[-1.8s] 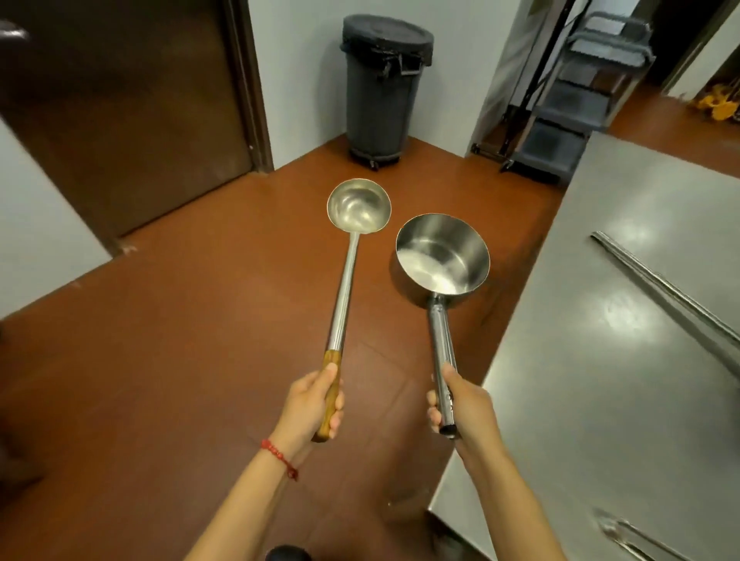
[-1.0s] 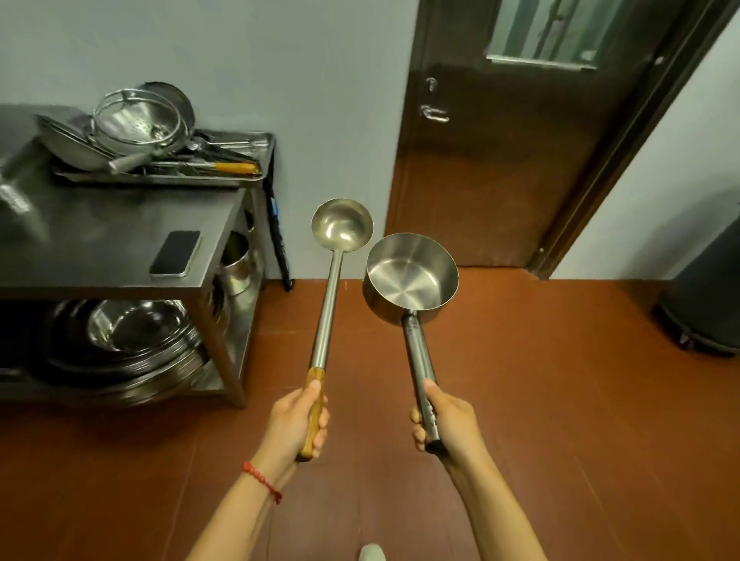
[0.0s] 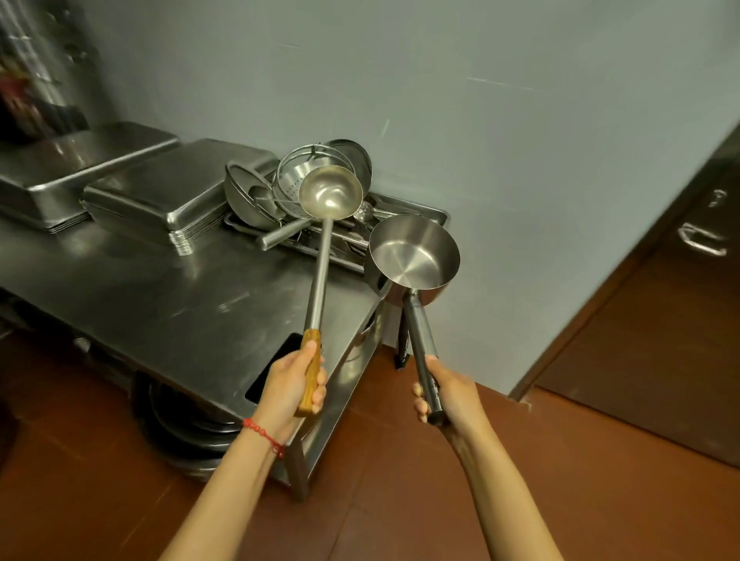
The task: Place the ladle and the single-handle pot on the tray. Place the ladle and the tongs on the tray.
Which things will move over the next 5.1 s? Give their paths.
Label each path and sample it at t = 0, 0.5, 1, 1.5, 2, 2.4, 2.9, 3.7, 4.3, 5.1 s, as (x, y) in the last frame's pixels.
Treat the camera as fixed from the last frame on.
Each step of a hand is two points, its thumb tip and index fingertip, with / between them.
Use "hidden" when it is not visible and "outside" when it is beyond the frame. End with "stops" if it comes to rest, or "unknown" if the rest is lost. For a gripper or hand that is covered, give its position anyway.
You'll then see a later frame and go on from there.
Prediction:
steel ladle with wooden handle: (320, 275) (337, 206) (334, 200) (326, 201) (325, 199) (325, 203) (325, 203) hidden hidden hidden
single-handle steel pot: (412, 289) (423, 209) (417, 197) (423, 208) (420, 211) (423, 211) hidden hidden hidden hidden
left hand: (315, 339)/(325, 361) (340, 248)/(348, 261) (340, 233)/(348, 243) (334, 233)/(343, 242) (324, 238)/(331, 245) (314, 289)/(301, 282) (263, 445)/(229, 446) unknown
right hand: (423, 354)/(413, 374) (433, 253)/(429, 267) (429, 237)/(425, 251) (434, 244)/(431, 256) (431, 247)/(438, 248) (373, 274)/(373, 266) (307, 357)/(288, 344) unknown

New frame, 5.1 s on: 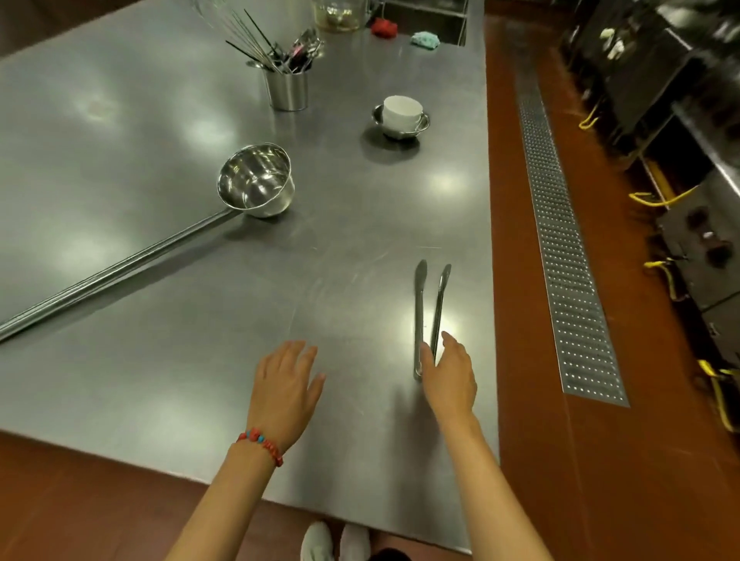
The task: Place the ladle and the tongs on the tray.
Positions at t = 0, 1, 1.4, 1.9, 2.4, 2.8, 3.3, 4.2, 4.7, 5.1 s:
long all-steel ladle with deep cup: (168, 243) (168, 243) (168, 243) (179, 246) (175, 251) (174, 262) (248, 297) hidden hidden hidden
steel tongs: (429, 318) (355, 315) (263, 305) (186, 309) (185, 320) (203, 354) (231, 480) hidden hidden hidden
left hand: (317, 380)/(309, 356) (243, 332)/(233, 312) (133, 299)/(132, 277) (61, 297)/(65, 281) (94, 321)/(78, 330) (110, 316)/(96, 340) (121, 402)/(97, 432) unknown
right hand: (424, 341)/(442, 331) (348, 327)/(349, 345) (249, 315)/(240, 329) (168, 318)/(161, 324) (168, 328)/(156, 330) (179, 364)/(173, 367) (201, 498)/(182, 504) unknown

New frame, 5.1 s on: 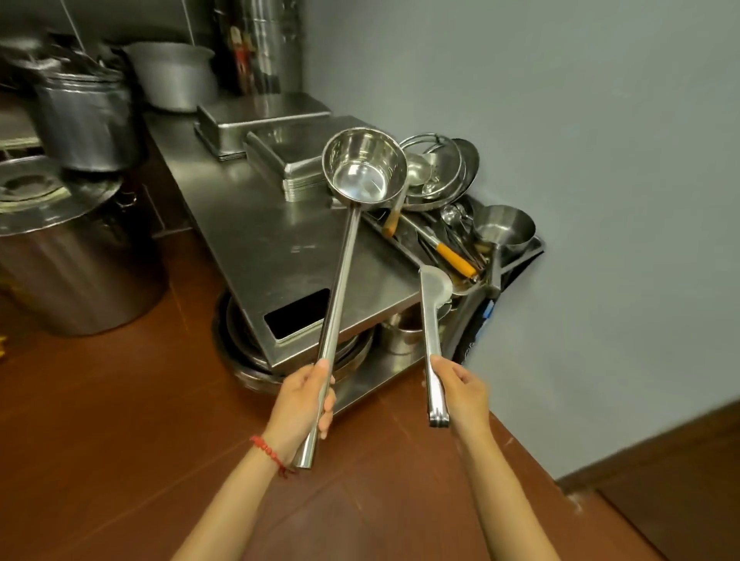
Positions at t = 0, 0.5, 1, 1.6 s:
long all-steel ladle with deep cup: (342, 278) (380, 179) (397, 175) (396, 185)
steel tongs: (434, 344) (448, 241) (440, 225) (432, 232)
left hand: (326, 357)/(334, 383) (365, 229)/(368, 246) (378, 218)/(380, 232) (382, 232)/(383, 246)
right hand: (429, 357)/(422, 372) (445, 249)/(438, 257) (437, 233)/(438, 242) (428, 241)/(430, 250)

